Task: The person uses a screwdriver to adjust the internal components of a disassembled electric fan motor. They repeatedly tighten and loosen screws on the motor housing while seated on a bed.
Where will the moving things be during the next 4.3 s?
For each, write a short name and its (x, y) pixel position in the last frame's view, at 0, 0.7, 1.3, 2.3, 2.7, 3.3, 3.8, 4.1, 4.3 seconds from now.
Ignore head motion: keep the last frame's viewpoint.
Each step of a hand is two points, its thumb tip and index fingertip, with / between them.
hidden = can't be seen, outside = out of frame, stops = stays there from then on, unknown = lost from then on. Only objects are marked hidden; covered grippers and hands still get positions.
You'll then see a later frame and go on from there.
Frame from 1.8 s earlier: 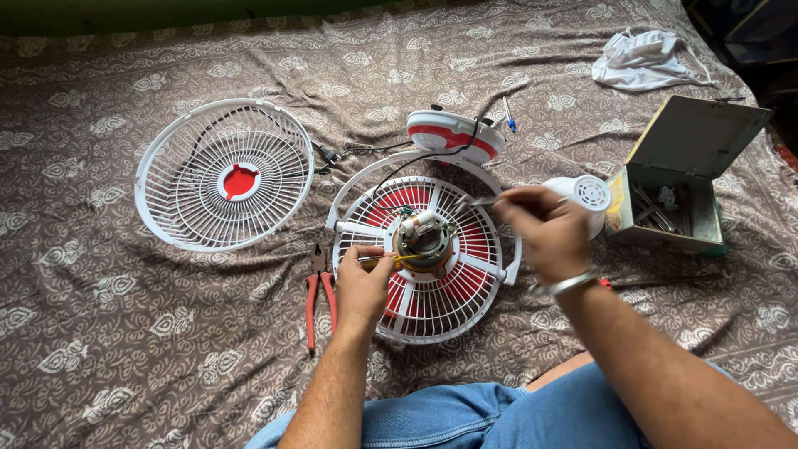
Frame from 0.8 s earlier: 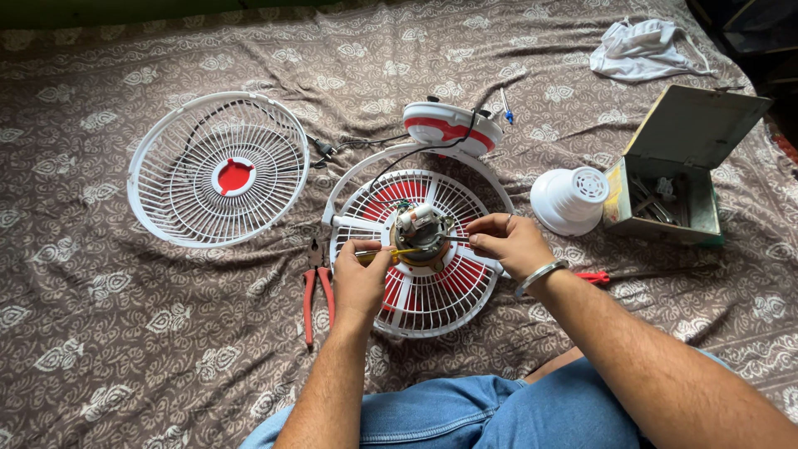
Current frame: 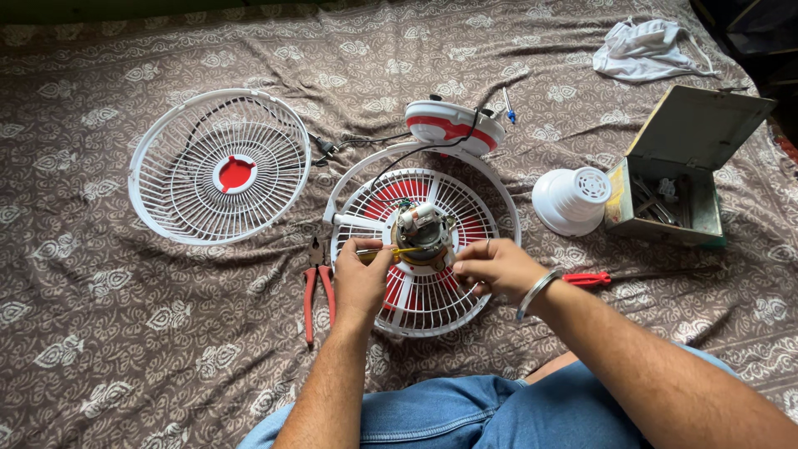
small metal wrench: (455, 261) (436, 267) (438, 268) (448, 240) (447, 237) (448, 227) (467, 225) (467, 230) (471, 238)
right hand: (457, 267)/(453, 263) (439, 275)/(437, 275) (441, 272)/(439, 276) (459, 238)/(457, 232) (460, 236)/(457, 229) (460, 244)/(445, 236) (479, 229)/(475, 226) (480, 234)/(470, 224) (480, 247)/(472, 239)

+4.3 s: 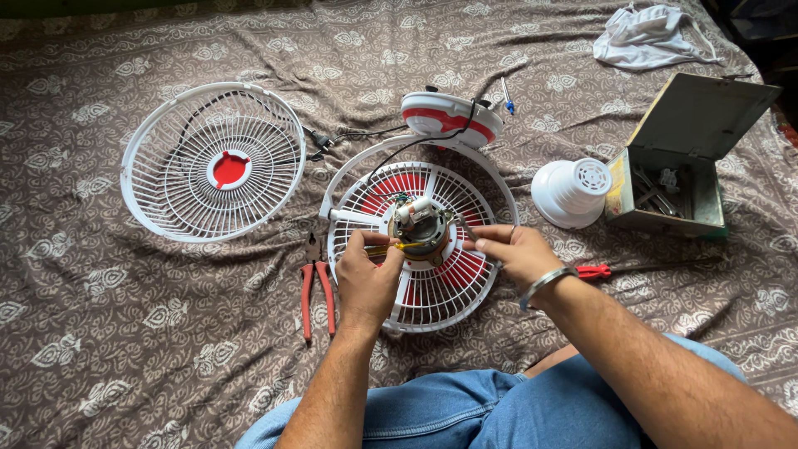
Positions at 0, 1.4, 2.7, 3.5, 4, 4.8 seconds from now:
small metal wrench: (469, 233) (450, 261) (443, 264) (448, 239) (443, 232) (442, 231)
right hand: (478, 242)/(469, 234) (453, 276)/(450, 269) (446, 275)/(442, 267) (464, 241)/(456, 235) (466, 239)/(450, 228) (460, 243)/(444, 235)

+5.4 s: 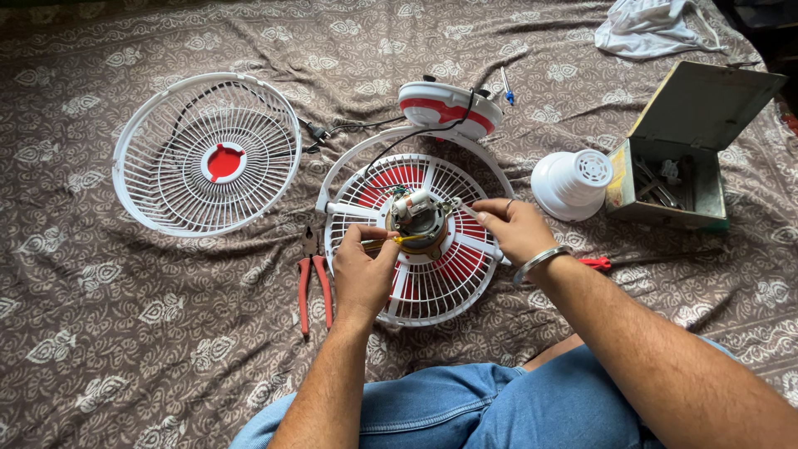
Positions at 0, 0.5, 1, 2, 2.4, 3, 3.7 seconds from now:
small metal wrench: (471, 212) (444, 265) (435, 262) (442, 247) (446, 234) (438, 227) (462, 217)
right hand: (477, 217)/(470, 213) (446, 270)/(443, 270) (439, 266)/(436, 264) (450, 256)/(442, 253) (460, 235)/(453, 230) (461, 230)/(443, 226) (474, 221)/(468, 215)

